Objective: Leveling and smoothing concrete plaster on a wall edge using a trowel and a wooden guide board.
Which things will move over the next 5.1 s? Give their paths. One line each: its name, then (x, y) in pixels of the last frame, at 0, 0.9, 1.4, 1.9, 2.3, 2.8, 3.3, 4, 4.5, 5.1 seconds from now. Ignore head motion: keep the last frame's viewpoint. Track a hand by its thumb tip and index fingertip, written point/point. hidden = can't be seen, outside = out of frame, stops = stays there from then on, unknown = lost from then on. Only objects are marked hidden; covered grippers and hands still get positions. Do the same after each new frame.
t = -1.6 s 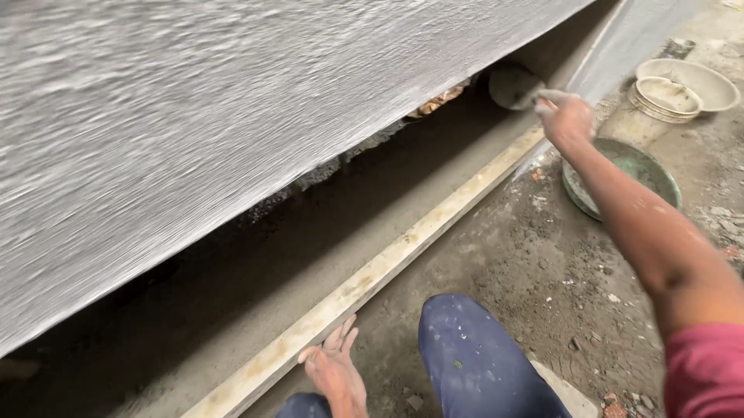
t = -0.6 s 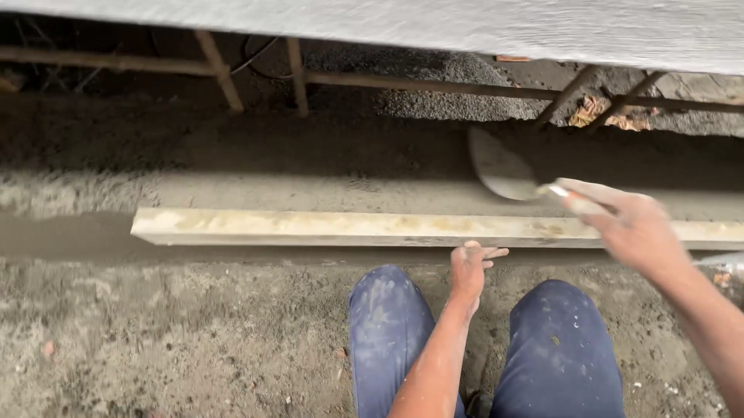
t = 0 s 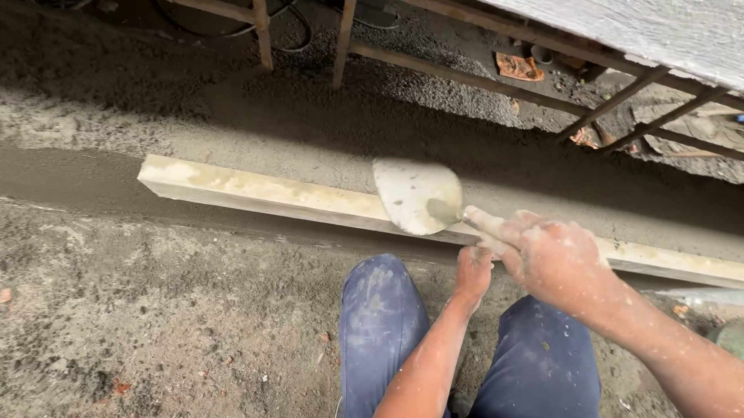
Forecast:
long wooden guide board: (448, 230) (452, 226) (465, 229) (474, 231) (449, 225) (441, 218) (436, 221) (473, 225) (470, 230) (456, 209)
round-bladed metal trowel: (428, 202) (401, 168) (463, 151) (520, 168) (379, 141) (617, 207) hidden hidden hidden hidden
rectangular plastering float: hidden hidden hidden hidden hidden hidden hidden (580, 409) (595, 408) (608, 210)
left hand: (486, 240)/(500, 247) (491, 242)/(496, 245) (482, 241)/(494, 251) (487, 242)/(497, 251) (512, 248)/(511, 242) (509, 243)/(523, 256) (494, 241)/(495, 258) (468, 236)/(464, 240) (476, 244)/(478, 248) (491, 223)/(496, 230)
right hand: (493, 245)/(468, 204) (454, 194)/(440, 175) (497, 185)/(489, 170) (547, 196)/(546, 182) (410, 175)/(403, 158) (576, 296)/(576, 267) (565, 314)/(574, 291) (559, 407)/(591, 408) (594, 412)/outside (613, 197)/(626, 163)

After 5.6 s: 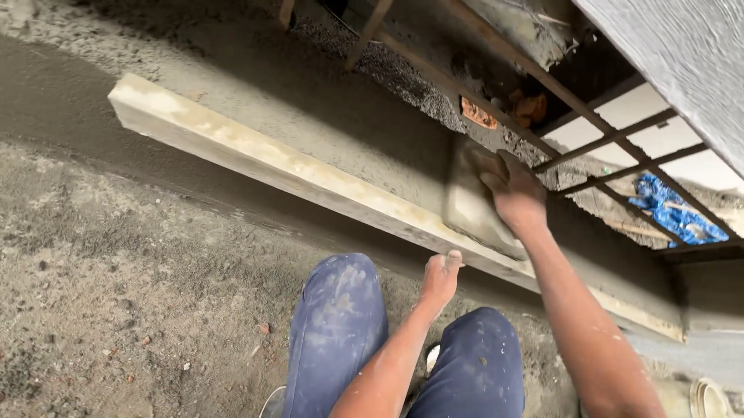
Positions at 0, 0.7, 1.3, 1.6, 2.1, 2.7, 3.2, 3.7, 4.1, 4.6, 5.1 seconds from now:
long wooden guide board: (413, 223) (420, 226) (390, 207) (423, 221) (411, 209) (386, 207) (421, 228) (407, 214) (402, 206) (442, 243) (410, 205)
rectangular plastering float: (486, 195) (475, 188) (432, 205) (440, 153) (400, 182) (302, 108) (334, 165) (277, 93) (255, 87) (358, 183) (244, 64)
left hand: (458, 249)/(455, 268) (464, 252)/(460, 269) (461, 258)/(459, 253) (463, 252)/(463, 268) (458, 253)/(455, 255) (466, 260)/(463, 257) (464, 260)/(463, 263) (477, 267)/(473, 262) (475, 262)/(472, 257) (472, 259)/(474, 262) (487, 264)/(479, 253)
right hand: (484, 174)/(501, 150) (479, 188)/(505, 177) (442, 202)/(468, 179) (447, 148)/(476, 142) (403, 177)/(430, 159) (316, 90)/(331, 45) (343, 146)/(354, 109) (294, 82)/(304, 47) (269, 66)/(290, 38) (363, 166)/(369, 115) (269, 50)/(274, 4)

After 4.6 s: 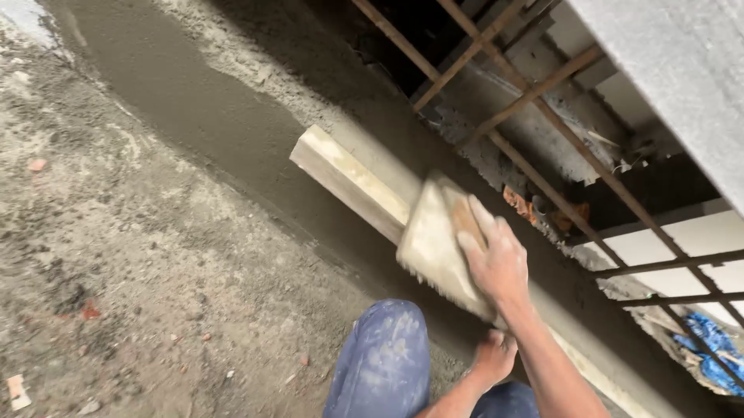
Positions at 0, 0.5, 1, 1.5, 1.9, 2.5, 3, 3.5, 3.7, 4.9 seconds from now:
long wooden guide board: (482, 316) (459, 273) (495, 328) (524, 317) (469, 299) (488, 308) (472, 300) (514, 321) (511, 326) (519, 337)
rectangular plastering float: (451, 246) (375, 139) (470, 255) (372, 132) (485, 227) (612, 357) (560, 296) (606, 334) (616, 351) outside
left hand: (512, 337)/(512, 342) (531, 344)/(522, 332) (524, 336)/(519, 344) (500, 320)/(494, 323) (510, 326)/(507, 334) (514, 327)/(499, 334) (491, 329)/(485, 322) (505, 317)/(501, 328) (505, 326)/(495, 330) (507, 333)/(502, 343)
right hand: (459, 234)/(470, 194) (399, 133)/(409, 103) (476, 248)/(487, 207) (385, 130)/(388, 90) (495, 227)/(500, 211) (624, 351)/(634, 350) (575, 304)/(584, 300) (614, 340)/(628, 346) (625, 360)/(638, 367) outside

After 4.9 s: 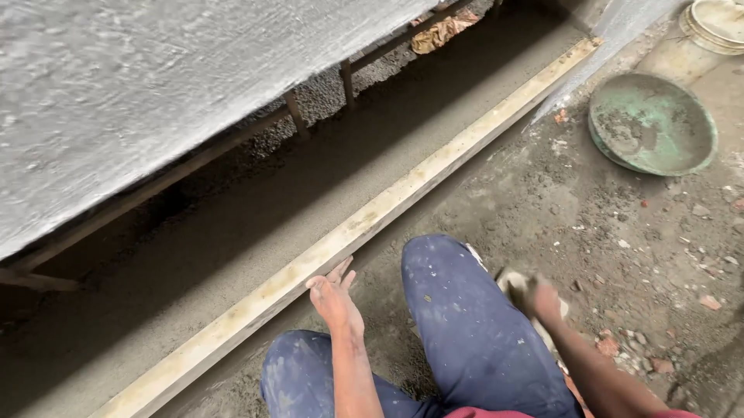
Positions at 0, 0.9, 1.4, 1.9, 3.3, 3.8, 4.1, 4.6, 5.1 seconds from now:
long wooden guide board: (331, 251) (346, 253) (330, 308) (279, 278) (275, 253) (280, 240) (280, 238) (286, 203) (331, 211)
rectangular plastering float: (529, 302) hidden hidden hidden hidden hidden hidden (565, 308) (565, 308)
left hand: (313, 273)/(330, 271) (295, 306)/(309, 292) (237, 385)/(240, 369) (228, 332)/(241, 325) (255, 297)/(197, 278) (253, 287)/(194, 267) (251, 285)/(191, 264) (228, 262)/(174, 244) (269, 279)/(217, 256)
right hand: (518, 283)/(528, 280) (456, 171)/(448, 170) (404, 258)/(428, 203) (402, 208)/(406, 175) (384, 205)/(391, 168) (383, 195)/(390, 164) (380, 198)/(385, 160) (342, 173)/(332, 145) (381, 202)/(379, 154)

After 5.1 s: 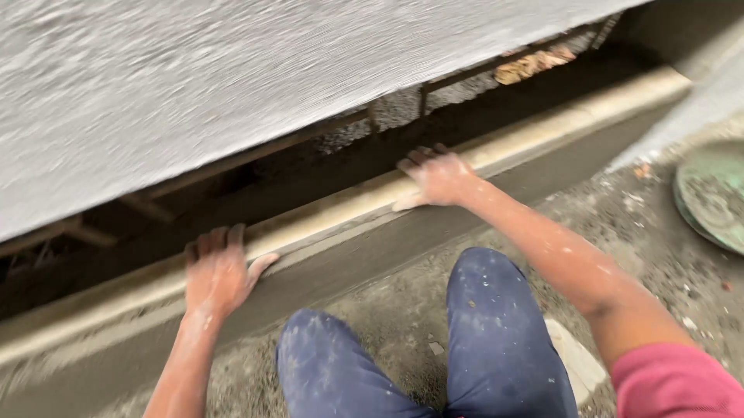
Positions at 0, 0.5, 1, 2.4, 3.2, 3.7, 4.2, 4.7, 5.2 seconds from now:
long wooden guide board: (349, 207) (369, 191) (371, 186) (364, 196) (378, 226) (362, 198) (368, 210) (373, 221) (361, 227)
left hand: (278, 257)/(239, 225) (287, 250)/(249, 226) (282, 244)/(243, 225) (279, 261)/(240, 242) (276, 295)/(242, 264) (290, 260)/(250, 240) (283, 281)/(243, 260) (274, 300)/(234, 278) (265, 311)/(228, 279)
right hand: (398, 208)/(407, 162) (397, 195)/(401, 152) (394, 194)/(397, 150) (392, 203)/(399, 154) (399, 238)/(418, 191) (394, 200)/(397, 154) (391, 218)/(397, 168) (386, 226)/(395, 179) (386, 232)/(392, 182)

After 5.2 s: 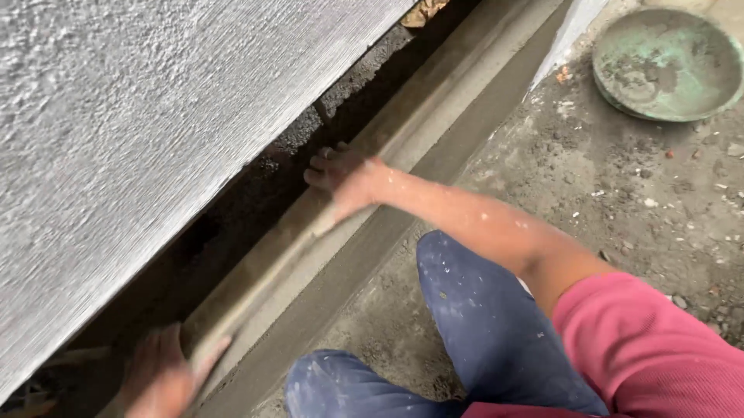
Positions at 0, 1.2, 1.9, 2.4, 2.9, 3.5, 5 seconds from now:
long wooden guide board: (296, 232) (290, 233) (311, 224) (316, 215) (291, 229) (306, 225) (291, 250)
left hand: (224, 355)/(173, 335) (241, 317)/(185, 309) (243, 330)/(195, 324) (239, 332)/(193, 323) (223, 312)/(171, 293) (221, 327)/(166, 305) (247, 313)/(201, 285)
right hand: (318, 232)/(311, 175) (338, 209)/(332, 160) (345, 220)/(334, 165) (345, 221)/(337, 166) (343, 174)/(343, 146) (356, 147)/(379, 138) (320, 166)/(338, 146)

